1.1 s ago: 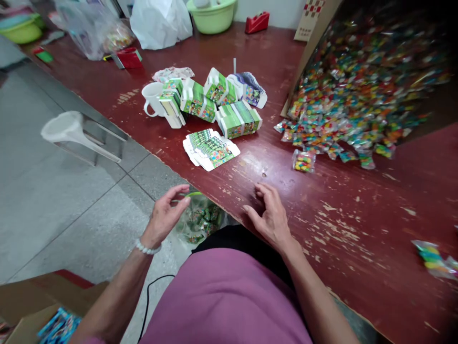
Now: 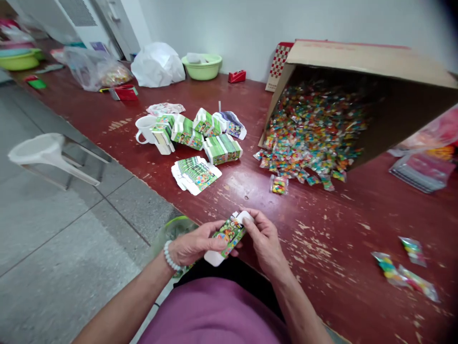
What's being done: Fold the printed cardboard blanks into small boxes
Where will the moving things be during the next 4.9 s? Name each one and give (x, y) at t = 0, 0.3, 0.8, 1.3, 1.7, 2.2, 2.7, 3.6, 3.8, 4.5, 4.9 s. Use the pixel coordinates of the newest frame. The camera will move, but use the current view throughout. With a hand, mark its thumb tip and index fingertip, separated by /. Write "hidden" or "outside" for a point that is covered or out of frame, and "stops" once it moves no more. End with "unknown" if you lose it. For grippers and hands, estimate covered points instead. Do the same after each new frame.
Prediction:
green printed cardboard box blank: (228, 236) (232, 254) (234, 237) (244, 235) (238, 245) (233, 247) (238, 246) (224, 234) (218, 239) (242, 245) (231, 234)
clear packet of colorful candy: (279, 185) (279, 185) (279, 185) (279, 185) (279, 185) (279, 185) (279, 185) (280, 188) (287, 195) (248, 227) hidden
left hand: (231, 246)/(237, 238) (231, 272)/(250, 267) (248, 251)/(248, 249) (246, 238)/(238, 211) (240, 229)/(242, 231) (235, 219)/(248, 225) (240, 220)/(249, 220) (231, 232)/(227, 210) (221, 232)/(220, 219) (249, 251)/(253, 234) (230, 212)/(241, 222)
right hand: (243, 218)/(238, 213) (243, 229)/(235, 219) (241, 235)/(235, 222) (252, 225)/(256, 215) (250, 229)/(251, 219) (246, 232)/(243, 237) (248, 226)/(249, 233) (274, 186)/(285, 184) (283, 192)/(289, 189) (253, 227)/(246, 222) (250, 231)/(246, 228)

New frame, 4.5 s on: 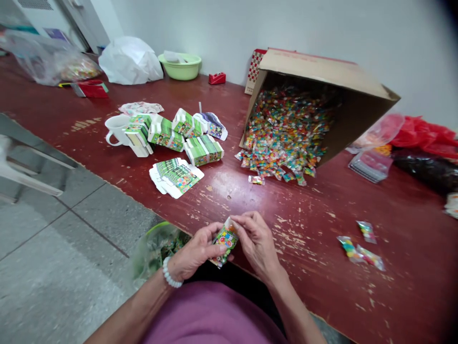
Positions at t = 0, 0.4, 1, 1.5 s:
green printed cardboard box blank: (224, 245) (213, 235) (213, 241) (214, 241)
left hand: (231, 249)/(235, 233) (212, 213)/(224, 222) (217, 220)/(224, 222) (217, 217)/(225, 216)
right hand: (235, 226)/(228, 221) (232, 230)/(228, 227) (226, 233)/(233, 222) (228, 228)/(228, 216)

